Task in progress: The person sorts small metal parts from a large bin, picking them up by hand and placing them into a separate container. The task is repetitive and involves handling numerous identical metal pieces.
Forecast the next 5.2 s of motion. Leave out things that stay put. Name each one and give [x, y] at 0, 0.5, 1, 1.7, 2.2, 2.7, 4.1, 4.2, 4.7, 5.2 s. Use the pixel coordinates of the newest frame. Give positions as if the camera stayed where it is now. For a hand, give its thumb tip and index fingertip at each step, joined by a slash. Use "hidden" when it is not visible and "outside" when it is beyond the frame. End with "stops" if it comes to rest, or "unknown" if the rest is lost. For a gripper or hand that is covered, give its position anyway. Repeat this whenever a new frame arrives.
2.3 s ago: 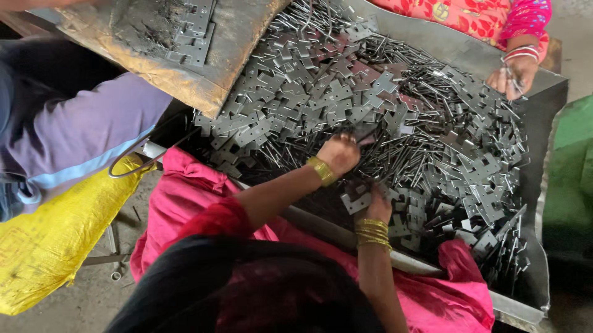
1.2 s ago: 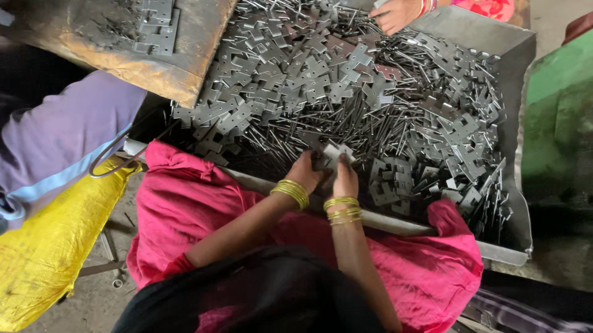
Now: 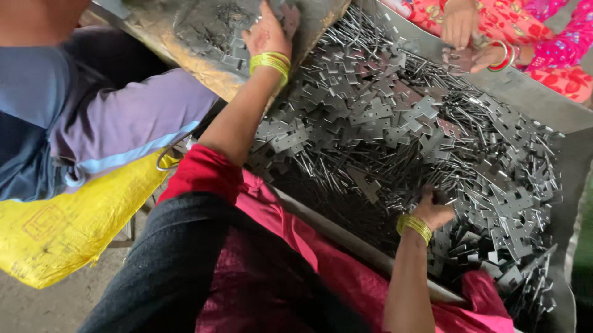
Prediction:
notched metal hinge leaf: hidden [404, 214] [363, 209] [352, 192] [311, 134] hidden [255, 36] [255, 36] hidden hidden
notched metal hinge leaf: hidden hidden [358, 169] [346, 186] [303, 130] hidden [247, 34] [247, 34] hidden hidden
notched metal hinge leaf: hidden hidden hidden hidden [375, 211] [363, 214] [366, 196] [364, 191] [385, 208] [365, 206]
left hand: [282, 23]/outside [374, 200]/[382, 191] [342, 174]/[339, 157] [350, 198]/[348, 188] [310, 139]/[301, 125] [269, 37]/[254, 14] [363, 178]/[365, 169] [351, 146]/[356, 136] [327, 174]/[330, 169] [346, 180]/[337, 173]
right hand: [427, 183]/[431, 190] [416, 206]/[417, 200] [383, 193]/[368, 192] [427, 232]/[445, 235] [385, 215]/[381, 199] [365, 208]/[399, 208] [380, 185]/[374, 179] [383, 188]/[375, 180] [389, 205]/[390, 195] [372, 199]/[370, 196]

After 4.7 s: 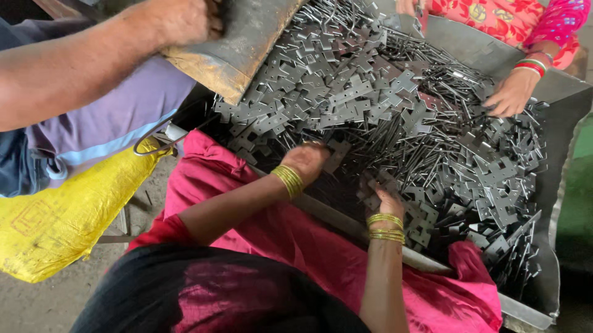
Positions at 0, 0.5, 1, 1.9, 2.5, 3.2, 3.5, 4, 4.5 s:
notched metal hinge leaf: [375, 189] [356, 188] [335, 170] [281, 91] [232, 19] [232, 19] [232, 19] hidden hidden
notched metal hinge leaf: [335, 154] [335, 161] [328, 167] [273, 90] [223, 19] [223, 19] [223, 19] hidden hidden
notched metal hinge leaf: hidden hidden hidden [350, 187] [401, 180] [393, 184] [347, 153] [354, 178] [319, 167]
notched metal hinge leaf: hidden hidden hidden hidden hidden hidden [285, 138] [346, 174] [312, 163]
left hand: [315, 158]/[318, 153] [333, 162]/[325, 156] [330, 170]/[331, 157] [238, 33]/[223, 6] [340, 126]/[339, 120] [325, 159]/[326, 155] [276, 139]/[276, 130] [336, 170]/[337, 157] [314, 170]/[316, 157]
right hand: [379, 185]/[379, 175] [362, 181]/[360, 178] [398, 195]/[407, 195] [346, 189]/[370, 176] [413, 177]/[409, 164] [395, 181]/[396, 171] [356, 160]/[349, 155] [372, 168]/[356, 165] [417, 192]/[435, 198]

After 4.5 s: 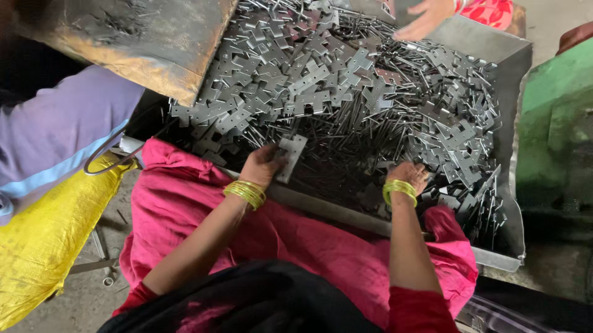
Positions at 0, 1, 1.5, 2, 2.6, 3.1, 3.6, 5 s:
notched metal hinge leaf: [290, 157] [180, 11] hidden hidden hidden hidden hidden hidden
notched metal hinge leaf: [283, 154] [171, 9] hidden hidden hidden hidden hidden hidden
notched metal hinge leaf: hidden hidden [355, 147] [331, 168] [209, 55] [141, 27] [141, 27] hidden
left hand: [285, 161]/[286, 147] [174, 33]/[160, 8] [281, 95]/[278, 90] [321, 152]/[318, 135] [202, 56]/[191, 41] [223, 77]/[207, 57] [313, 108]/[316, 96] [203, 18]/outside
right hand: [388, 166]/[406, 168] [352, 152]/[354, 141] [370, 131]/[364, 131] [348, 146]/[325, 144] [398, 191]/[409, 189] [338, 143]/[349, 150] [372, 148]/[368, 143] [404, 163]/[400, 160]

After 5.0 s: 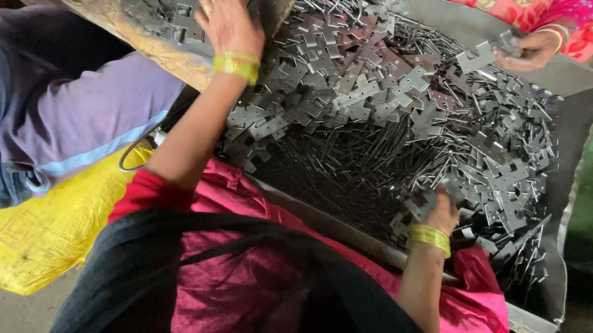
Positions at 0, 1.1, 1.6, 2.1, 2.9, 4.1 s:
notched metal hinge leaf: [431, 199] [399, 171] [363, 188] [353, 165] hidden [173, 6]
notched metal hinge leaf: hidden [330, 145] [325, 152] [345, 166] hidden [164, 5]
notched metal hinge leaf: hidden hidden hidden hidden [424, 212] [409, 221]
left hand: [254, 10]/outside [317, 154]/[330, 140] [323, 150]/[321, 142] [341, 183]/[340, 160] [253, 8]/outside [355, 141]/[354, 142]
right hand: [440, 189]/[435, 185] [404, 160]/[398, 157] [370, 178]/[367, 167] [361, 168]/[356, 166] [417, 211]/[420, 202] [420, 201]/[412, 194]

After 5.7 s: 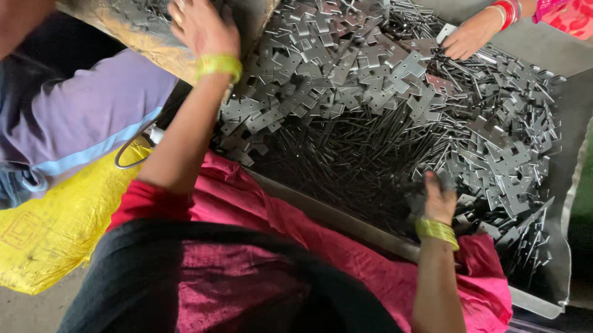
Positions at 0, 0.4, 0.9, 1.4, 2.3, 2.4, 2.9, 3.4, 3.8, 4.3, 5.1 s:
notched metal hinge leaf: [428, 192] [375, 166] [379, 169] [390, 188] [361, 169] [338, 167] [286, 110] [249, 64] [204, 11] hidden hidden
notched metal hinge leaf: hidden hidden hidden hidden hidden hidden hidden [399, 181] [319, 163] [353, 177] [383, 183]
left hand: [233, 21]/outside [310, 133]/[314, 118] [344, 116]/[349, 108] [316, 139]/[317, 130] [354, 180]/[350, 154] [330, 168]/[332, 161] [279, 113]/[274, 99] [228, 5]/outside [315, 161]/[316, 156] [324, 142]/[329, 136] [331, 122]/[339, 112]
right hand: [418, 176]/[418, 174] [376, 177]/[382, 168] [369, 176]/[378, 172] [397, 175]/[391, 171] [377, 166]/[360, 165] [381, 163]/[380, 174] [418, 215]/[412, 206] [422, 184]/[427, 181] [329, 187]/[334, 165] [370, 189]/[364, 173] [392, 170]/[391, 164]

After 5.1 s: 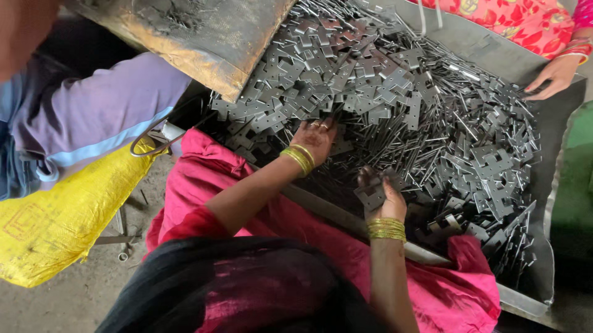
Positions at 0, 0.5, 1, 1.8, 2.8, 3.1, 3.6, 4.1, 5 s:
notched metal hinge leaf: [378, 190] [363, 180] [316, 156] hidden hidden hidden hidden hidden hidden
notched metal hinge leaf: hidden hidden hidden [399, 189] [369, 189] [369, 187] [293, 125] hidden hidden
notched metal hinge leaf: hidden hidden hidden hidden [347, 154] [366, 178] [288, 120] hidden hidden
notched metal hinge leaf: hidden hidden hidden hidden hidden hidden hidden [411, 203] [378, 181]
left hand: [329, 131]/[337, 122] [361, 156]/[354, 145] [314, 154]/[317, 143] [259, 51]/[245, 25] [347, 138]/[346, 126] [371, 168]/[373, 151] [291, 126]/[292, 113] unknown
right hand: [386, 177]/[385, 172] [380, 176]/[367, 168] [434, 205]/[438, 208] [395, 185]/[393, 178] [367, 178]/[368, 173] [385, 172]/[367, 167] [441, 216]/[452, 217] [415, 207]/[424, 210] [381, 184]/[385, 182]

